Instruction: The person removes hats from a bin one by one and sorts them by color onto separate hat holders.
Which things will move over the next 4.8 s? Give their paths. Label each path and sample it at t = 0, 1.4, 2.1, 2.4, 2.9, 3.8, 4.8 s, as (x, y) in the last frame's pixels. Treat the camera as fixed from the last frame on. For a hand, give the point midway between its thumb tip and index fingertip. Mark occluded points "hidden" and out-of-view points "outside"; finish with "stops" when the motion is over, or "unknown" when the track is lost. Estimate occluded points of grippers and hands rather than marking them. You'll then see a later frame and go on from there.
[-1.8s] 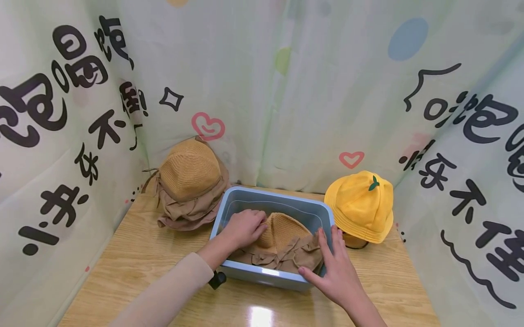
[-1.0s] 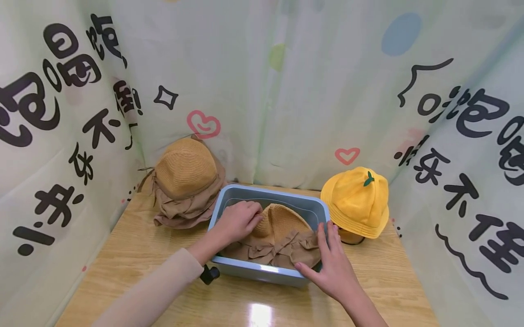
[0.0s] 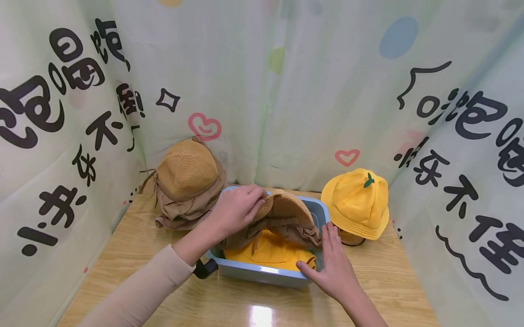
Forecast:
tan straw hat with brown fabric brim: (274, 218) (251, 198) (228, 192) (225, 192) (222, 193) (231, 207) (233, 199)
left hand: (273, 199) (255, 165) (229, 157) (226, 155) (227, 155) (235, 175) (233, 173)
right hand: (316, 242) (315, 243) (298, 237) (280, 209) (256, 179) (257, 177) (261, 170)

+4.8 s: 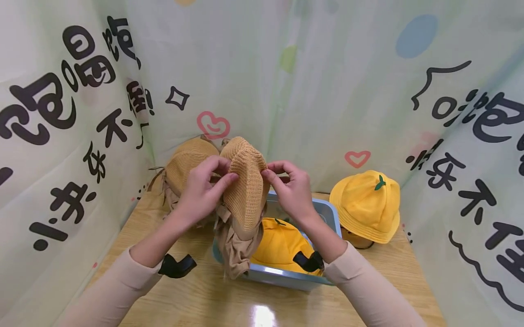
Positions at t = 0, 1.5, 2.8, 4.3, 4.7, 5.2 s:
tan straw hat with brown fabric brim: (242, 200) (194, 170) (192, 170) stops
left hand: (243, 174) (178, 134) (179, 151) (212, 146) (206, 151) (210, 149)
right hand: (270, 171) (239, 148) (224, 156) (233, 161) stops

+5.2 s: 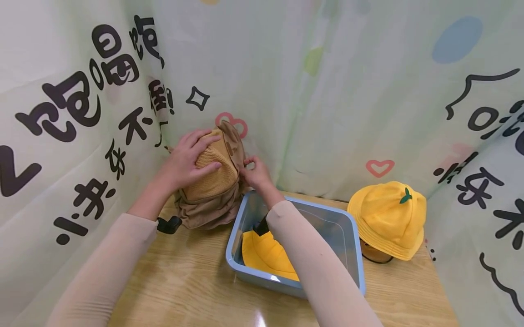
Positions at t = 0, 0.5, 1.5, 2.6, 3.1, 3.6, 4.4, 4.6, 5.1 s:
left hand: (229, 152) (237, 159) (208, 140) (188, 158) (187, 165) unknown

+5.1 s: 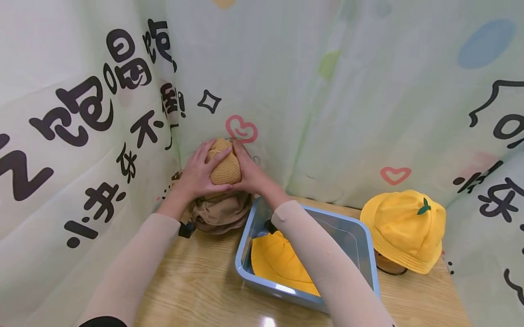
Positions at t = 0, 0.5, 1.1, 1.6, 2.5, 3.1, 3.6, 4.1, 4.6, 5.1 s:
left hand: (238, 169) (237, 163) (237, 164) (239, 172) (251, 175) (266, 204) (271, 232) (276, 249) stops
right hand: (236, 164) (238, 162) (239, 164) (240, 166) (261, 177) (277, 191) (285, 210) (295, 223) (302, 232) (305, 237)

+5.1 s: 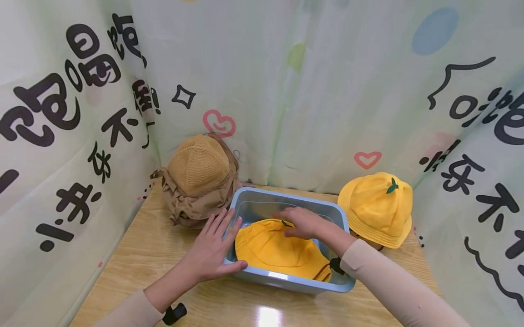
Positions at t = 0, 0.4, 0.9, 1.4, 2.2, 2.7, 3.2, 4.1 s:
yellow bucket hat with green sprout: (281, 248) (281, 248) (280, 248) (280, 247) (279, 245) (280, 246) (282, 241) (294, 213)
right hand: (285, 224) (288, 226) (288, 230) (289, 229) (287, 218) (284, 220) (289, 215) (311, 189)

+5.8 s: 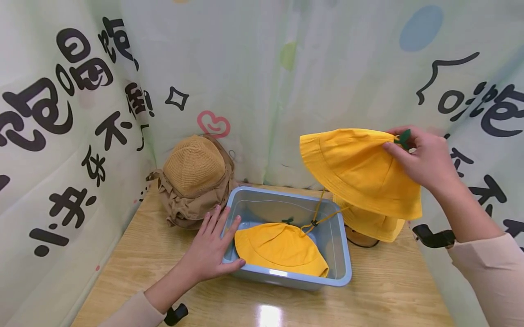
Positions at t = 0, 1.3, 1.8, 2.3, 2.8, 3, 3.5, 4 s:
yellow bucket hat with green sprout: (363, 171) (441, 171) (460, 174) (424, 179) (398, 187) (391, 190) (385, 192) (384, 192)
right hand: (389, 141) (482, 134) (506, 130) (461, 145) (421, 154) (414, 158) (405, 161) (403, 161)

